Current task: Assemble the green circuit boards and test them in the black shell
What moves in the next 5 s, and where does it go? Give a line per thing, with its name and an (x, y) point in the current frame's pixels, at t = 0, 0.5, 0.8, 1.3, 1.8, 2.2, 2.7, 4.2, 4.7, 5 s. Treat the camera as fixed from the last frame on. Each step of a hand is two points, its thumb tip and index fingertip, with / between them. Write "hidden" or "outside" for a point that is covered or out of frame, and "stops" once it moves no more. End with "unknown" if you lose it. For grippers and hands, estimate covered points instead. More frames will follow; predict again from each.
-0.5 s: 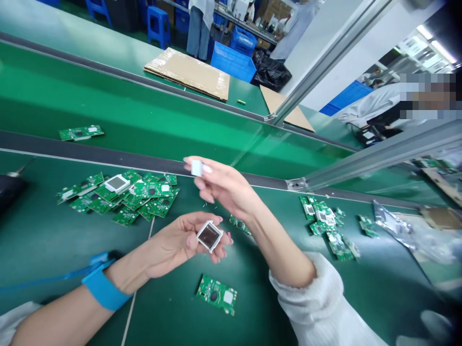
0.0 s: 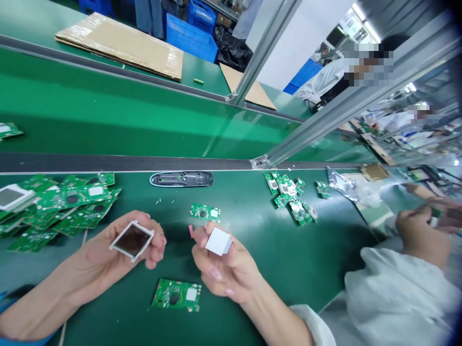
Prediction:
small LCD in white frame: (132, 240) (132, 236) (151, 241) (146, 263) (150, 248) (155, 244) (161, 241) (164, 245) (175, 261) (175, 263)
white square backlight panel: (218, 241) (228, 228) (221, 229) (215, 226) (211, 223) (222, 233) hidden hidden (182, 261) (179, 260)
left hand: (130, 242)/(144, 229) (134, 234)/(138, 225) (145, 244)/(157, 232) (138, 256)/(153, 243) (147, 258)/(156, 235) (147, 266)/(158, 235) (167, 273)/(155, 237) (173, 273)/(159, 245) (185, 293)/(182, 242) (185, 288)/(182, 247)
right hand: (230, 250)/(208, 234) (239, 231)/(218, 218) (230, 229)/(208, 217) (221, 226)/(202, 219) (219, 224)/(199, 215) (230, 243)/(212, 221) outside/(166, 335) unknown

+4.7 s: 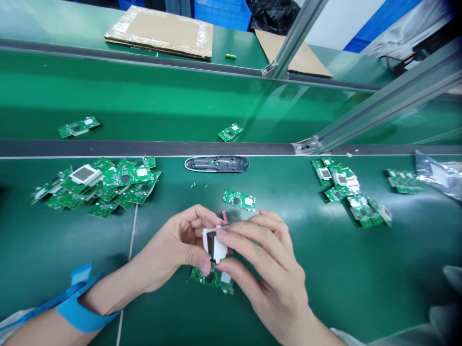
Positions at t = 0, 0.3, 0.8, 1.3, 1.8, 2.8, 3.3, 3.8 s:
small LCD in white frame: (212, 244) (212, 246) (194, 198) (159, 225) (168, 226) (14, 113) (86, 165) (174, 228)
white square backlight panel: (219, 246) (216, 244) (194, 197) (159, 225) (168, 226) hidden hidden (174, 226)
green circuit board: (230, 132) (230, 132) (230, 132) (257, 125) (255, 128) (157, 125) (124, 242) (124, 242)
green circuit board: (79, 127) (79, 127) (79, 127) (79, 127) (79, 127) (145, 116) (117, 238) (117, 238)
green circuit board: hidden hidden hidden hidden hidden (30, 117) (30, 167) (30, 245)
left hand: (223, 278)/(218, 227) (223, 273)/(218, 231) (192, 203)/(199, 184) (166, 221)/(172, 212) (168, 225)/(188, 218) (36, 108)/(41, 116) unknown
right hand: (227, 253)/(221, 238) (225, 250)/(212, 240) (245, 231)/(232, 215) (243, 120)/(243, 113) (243, 119)/(244, 114) (153, 138)/(155, 124) (217, 217)/(222, 215) (234, 223)/(236, 228)

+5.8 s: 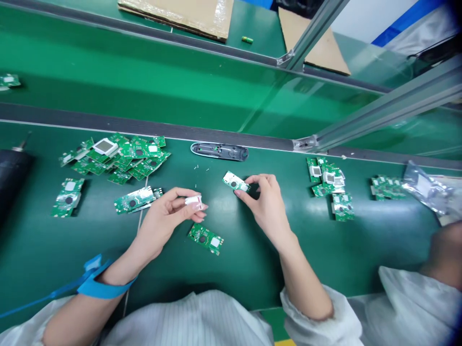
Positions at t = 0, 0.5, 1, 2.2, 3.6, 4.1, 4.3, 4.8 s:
small LCD in white frame: (193, 201) hidden hidden hidden hidden hidden hidden (216, 197)
green circuit board: (237, 183) (206, 203) (205, 205) (199, 207) (208, 201) (208, 199) (213, 196) (218, 200)
left hand: (204, 203)/(198, 198) (188, 187)/(209, 196) (196, 192)/(208, 198) (205, 211)/(202, 203) (210, 207)/(199, 201) (213, 200)/(204, 204) (215, 198)/(211, 196) (219, 202)/(222, 200)
right hand: (239, 188)/(246, 184) (217, 199)/(213, 194) (215, 199)/(213, 194) (211, 206)/(212, 203) (215, 204)/(217, 202) (210, 206)/(214, 209) (215, 203)/(219, 212) (229, 194)/(230, 200)

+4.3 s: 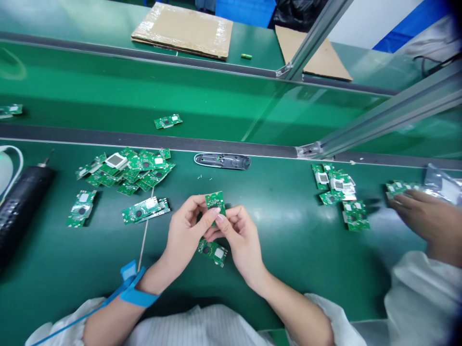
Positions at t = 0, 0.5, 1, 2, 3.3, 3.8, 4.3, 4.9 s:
green circuit board: (215, 206) (221, 210) (215, 219) (220, 213) (231, 206) stops
black electric screwdriver: (22, 210) (22, 210) (22, 210) (22, 210) hidden hidden hidden outside
left hand: (218, 208)/(213, 206) (221, 212)/(225, 210) (219, 217)/(225, 216) (224, 213)/(229, 214) (90, 170)/(72, 163) unknown
right hand: (217, 213)/(221, 221) (231, 204)/(232, 210) (229, 209)/(225, 213) (232, 204)/(233, 207) (258, 188)/(250, 184) (267, 192)/(255, 184) outside outside

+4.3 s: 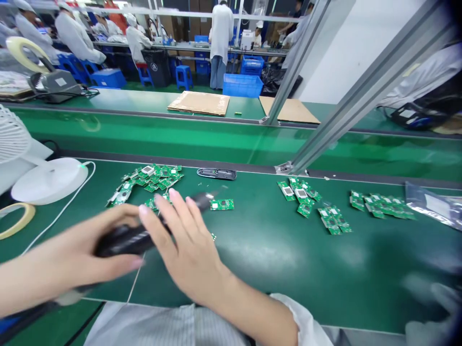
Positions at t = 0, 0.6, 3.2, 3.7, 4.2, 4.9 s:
black electric screwdriver: (130, 240) (362, 180) hidden (389, 319) (368, 222) (351, 219)
left hand: (136, 247)/(141, 218) (199, 195)/(200, 192) (222, 217)/(226, 207) (229, 203)/(231, 201) (231, 204)/(228, 205) (230, 200)/(233, 192)
right hand: (164, 235)/(142, 213) (295, 165)/(326, 151) unknown

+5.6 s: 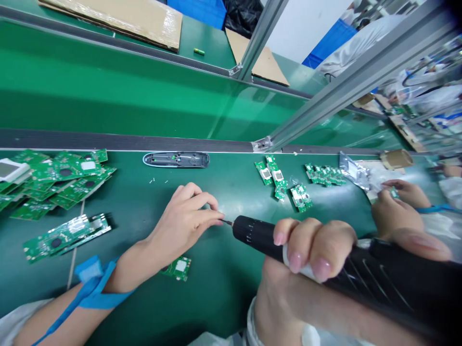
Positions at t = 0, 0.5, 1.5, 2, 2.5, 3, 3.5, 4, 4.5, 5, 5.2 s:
green circuit board: (205, 207) (188, 206) (168, 195) (187, 209) (186, 205) (187, 207) (189, 207) (194, 204) (200, 214) stops
black electric screwdriver: (354, 264) (334, 262) (315, 259) (319, 255) (315, 253) (312, 251) (307, 254) (320, 256) (329, 242) hidden hidden
left hand: (223, 217)/(225, 221) (188, 212)/(185, 207) (172, 206)/(173, 181) (186, 197)/(187, 195) (185, 195)/(186, 193) (181, 196)/(185, 194) (193, 208)/(186, 193) (201, 211)/(195, 196) (201, 220)/(200, 208) (203, 222)/(201, 210) (205, 223)/(202, 209)

